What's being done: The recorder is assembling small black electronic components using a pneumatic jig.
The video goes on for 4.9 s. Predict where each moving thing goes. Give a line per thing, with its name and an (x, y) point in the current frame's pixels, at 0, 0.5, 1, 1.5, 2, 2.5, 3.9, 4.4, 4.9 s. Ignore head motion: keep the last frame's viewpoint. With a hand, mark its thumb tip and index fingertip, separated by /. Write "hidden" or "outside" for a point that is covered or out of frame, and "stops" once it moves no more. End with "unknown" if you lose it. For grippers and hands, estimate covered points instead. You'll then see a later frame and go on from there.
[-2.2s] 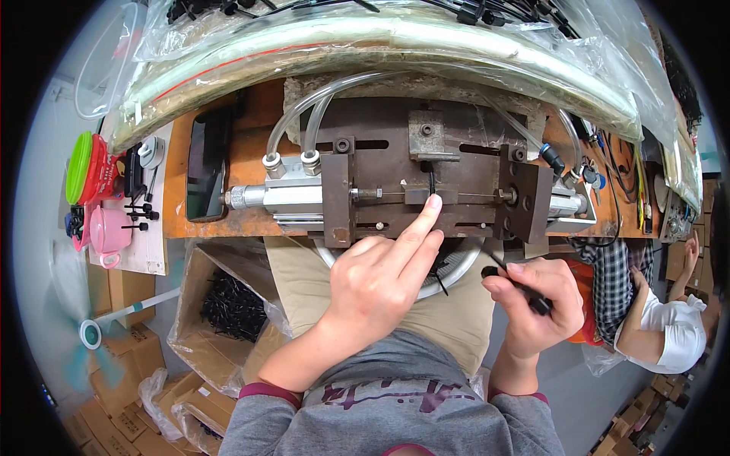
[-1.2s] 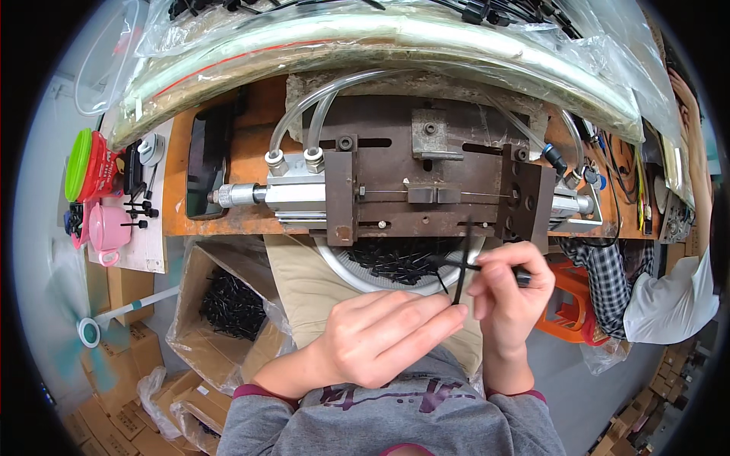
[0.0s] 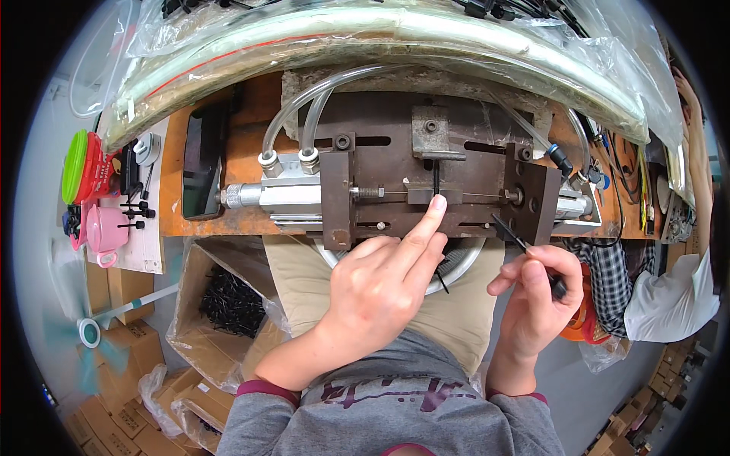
black plastic wand with cap: (436, 186) (434, 240) hidden hidden hidden hidden hidden hidden hidden
black plastic wand with cap: (522, 245) (541, 247) (455, 228) (436, 198) (436, 188) hidden hidden hidden hidden
bunch of black plastic wands: hidden hidden hidden hidden hidden hidden outside (486, 226) (559, 278)
left hand: (426, 261)/(433, 238) (426, 306)/(432, 284) (418, 320)/(422, 302) (411, 308)/(416, 289) (411, 299)/(419, 268) (413, 312)/(426, 282) (427, 327)/(440, 295) (436, 304)/(446, 269) (424, 264)/(433, 241)
right hand: (523, 266)/(530, 252) (526, 329)/(541, 221) (435, 281)/(440, 251) (436, 261)/(432, 233) (437, 259)/(439, 229) (534, 3)/outside unknown

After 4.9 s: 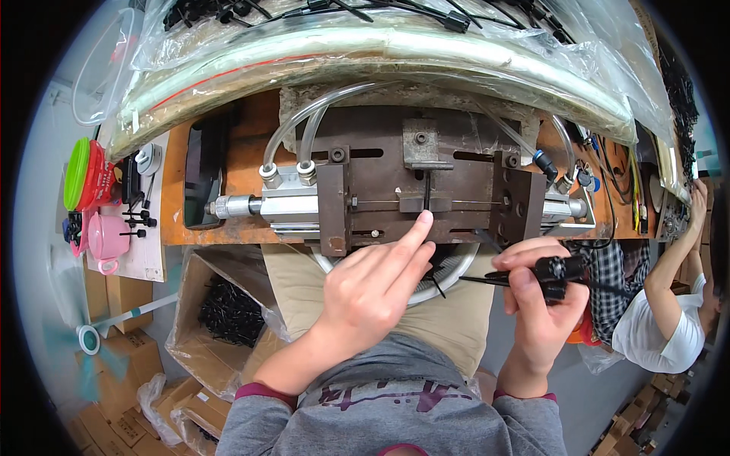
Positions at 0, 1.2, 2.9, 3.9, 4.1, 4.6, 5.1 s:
bunch of black plastic wands: (545, 277) (496, 311) (524, 297) (463, 278) (462, 288) (509, 289) (501, 290)
black plastic wand with cap: hidden hidden hidden (437, 294) (436, 299) (424, 199) (424, 195)
left hand: (417, 269)/(424, 247) (448, 321)/(456, 290) (417, 270)/(423, 249) (463, 322)/(453, 277) (443, 315)/(446, 282) (414, 272)/(423, 250) (417, 272)/(423, 248)
right hand: (505, 273)/(507, 263) (467, 289)/(473, 256) (480, 267)/(500, 250) (434, 288)/(453, 253) (442, 275)/(457, 242) (472, 265)/(481, 243) (475, 260)/(484, 239)

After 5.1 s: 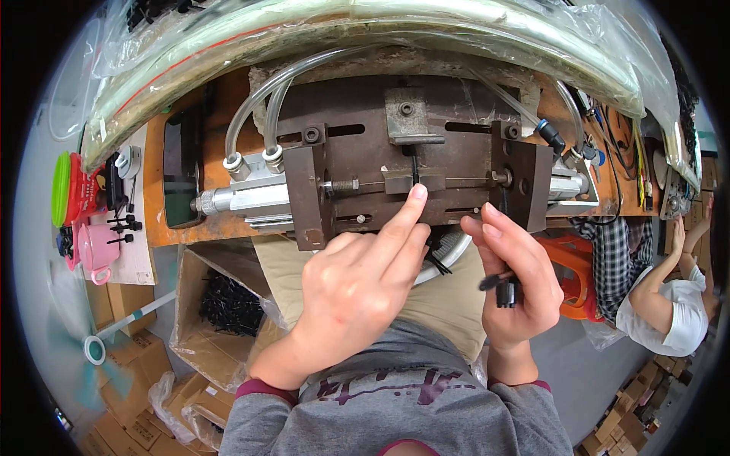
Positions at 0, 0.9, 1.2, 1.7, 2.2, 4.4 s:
black plastic wand with cap: hidden (515, 242) (524, 237) (500, 242) (465, 295) (456, 311)
left hand: (411, 258)/(416, 233) (414, 261)/(422, 236) (411, 251)/(415, 230) (445, 287)/(458, 266) (434, 359)/(446, 327) (419, 369)/(425, 342)
right hand: (475, 245)/(485, 222) (477, 260)/(473, 256) (536, 259)/(504, 265) (483, 260)/(477, 244) (508, 243)/(467, 230) (495, 275)/(473, 267)

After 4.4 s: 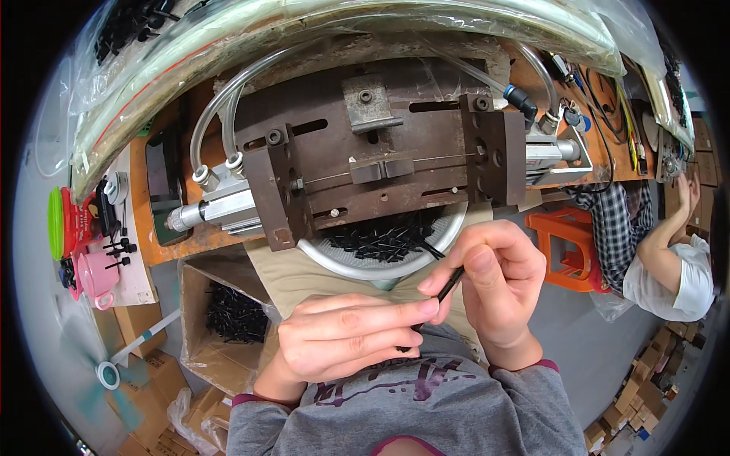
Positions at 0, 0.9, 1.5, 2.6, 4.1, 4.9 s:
black plastic wand with cap: (439, 296) (436, 285) (432, 287) (425, 295) (387, 158) (405, 221)
left hand: (411, 359)/(412, 331) (409, 348)/(408, 326) (405, 343)/(408, 324) (405, 359)/(402, 331) (391, 242)/(394, 217) (401, 291)/(402, 271)
right hand: (474, 256)/(450, 249) (433, 291)/(428, 277) (435, 288)/(428, 267) (456, 253)/(420, 247) (447, 256)/(448, 232) outside

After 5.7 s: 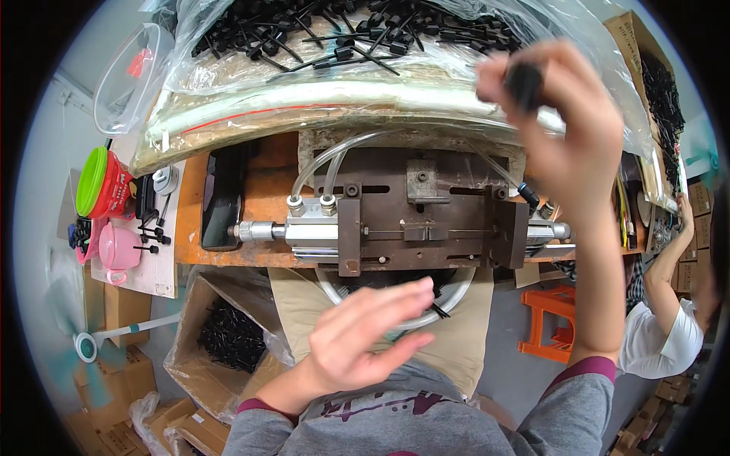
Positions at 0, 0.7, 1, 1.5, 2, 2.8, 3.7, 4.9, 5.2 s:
bunch of black plastic wands: (524, 84) (468, 286) (494, 293) (531, 301) (507, 311) (498, 271) (518, 288) hidden hidden
black plastic wand with cap: hidden hidden (436, 269) (429, 225) (430, 237) hidden hidden hidden hidden
black plastic wand with cap: hidden hidden hidden hidden hidden (466, 316) (430, 227) hidden hidden
black plastic wand with cap: hidden hidden hidden hidden hidden hidden hidden (433, 276) (429, 228)
left hand: (423, 332)/(422, 287) (415, 338)/(428, 309) (416, 331)/(428, 306) (418, 289)/(425, 270) (435, 317)/(445, 286) (442, 358)/(452, 337) (425, 284)/(429, 269) (434, 327)/(434, 297) (420, 290)/(426, 272)
right hand: (504, 97)/(490, 74) (458, 291)/(446, 283) (481, 292)/(473, 283) (502, 297)/(514, 277) (497, 297)/(503, 279) (493, 280)/(500, 264) (504, 291)/(516, 289) (505, 296)/(530, 268) (518, 341)/(538, 259)

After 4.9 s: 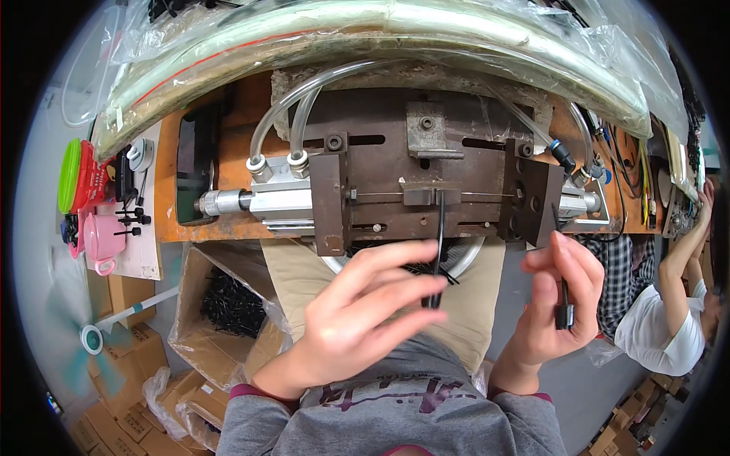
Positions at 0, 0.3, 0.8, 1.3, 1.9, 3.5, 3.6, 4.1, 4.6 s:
black plastic wand with cap: (438, 251) (433, 188) (433, 186) hidden hidden hidden hidden hidden hidden
black plastic wand with cap: (562, 274) (562, 266) (485, 240) (433, 215) (434, 193) hidden hidden hidden hidden
bunch of black plastic wands: hidden hidden hidden hidden hidden (590, 66) (510, 225) (511, 272) (538, 281)
black plastic wand with cap: hidden hidden hidden hidden hidden hidden hidden (431, 307) (435, 188)
left hand: (438, 313)/(438, 280) (422, 263)/(429, 242) (419, 260)/(425, 239) (421, 338)/(424, 305) (433, 374)/(429, 309) (375, 320)/(369, 298) (400, 324)/(378, 268) (416, 359)/(410, 326) (425, 264)/(435, 241)
right hand: (527, 281)/(559, 249) (540, 347)/(569, 238) (463, 290)/(473, 273) (439, 278)/(443, 259) (449, 251)/(456, 222) (598, 107)/(584, 91) (526, 207)/(515, 183) (514, 267)/(507, 240) (547, 281)/(552, 262)

